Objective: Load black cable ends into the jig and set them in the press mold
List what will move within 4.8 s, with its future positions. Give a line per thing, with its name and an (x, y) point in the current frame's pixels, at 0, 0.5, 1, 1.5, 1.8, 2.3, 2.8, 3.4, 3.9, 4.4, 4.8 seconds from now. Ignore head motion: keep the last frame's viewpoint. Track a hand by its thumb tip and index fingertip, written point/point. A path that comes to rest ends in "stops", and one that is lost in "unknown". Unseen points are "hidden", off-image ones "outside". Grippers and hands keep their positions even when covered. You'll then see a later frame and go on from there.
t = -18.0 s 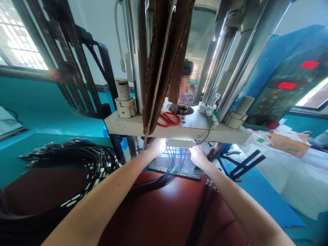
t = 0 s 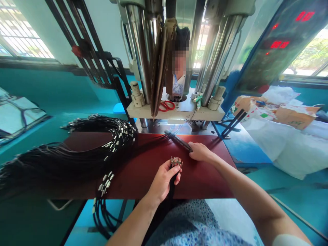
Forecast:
dark slotted metal jig bar: (182, 143) (194, 162) (193, 158) (199, 161) (197, 160) (194, 159) (193, 159) (194, 161) stops
bunch of black cables with metal plugs: (173, 175) (184, 175) (183, 175) (181, 173) (183, 175) (182, 174) (184, 173) (182, 174) (184, 177) (184, 177) (181, 177)
left hand: (181, 165)/(180, 165) (200, 177)/(195, 177) (198, 179)/(197, 181) (194, 171)/(191, 170) (196, 173)/(194, 176) (198, 173)/(195, 176) (199, 172)/(196, 175) (191, 169)/(189, 170) (194, 170)/(193, 178) (193, 170)/(192, 177) (187, 162)/(188, 166)
right hand: (192, 153)/(190, 151) (202, 165)/(196, 175) (200, 168)/(192, 169) (205, 168)/(196, 168) (203, 169)/(194, 169) (200, 170)/(192, 169) (199, 170)/(191, 169) (202, 171)/(196, 161) stops

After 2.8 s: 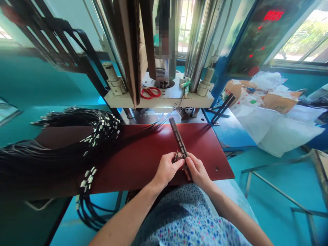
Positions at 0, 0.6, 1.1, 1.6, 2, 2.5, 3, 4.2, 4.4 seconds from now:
dark slotted metal jig bar: (181, 147) (182, 149) (182, 149) (180, 150) (180, 150) (180, 150) (177, 152) (177, 152) (174, 153)
bunch of black cables with metal plugs: (175, 161) (172, 162) (175, 164) (174, 164) (169, 165) (170, 165) (171, 168) (169, 167) (168, 168)
left hand: (186, 159)/(183, 162) (179, 157)/(177, 158) (181, 157)/(180, 165) (180, 158)/(180, 164) (174, 150)/(175, 155) (176, 153)/(173, 157) (177, 154)/(176, 158) (173, 149)/(170, 155) (171, 149)/(168, 155)
right hand: (186, 157)/(179, 157) (189, 158)/(184, 149) (189, 158)/(184, 150) (187, 158)/(182, 150) (187, 157)/(183, 148) (187, 158)/(183, 150) (183, 159)/(179, 150) stops

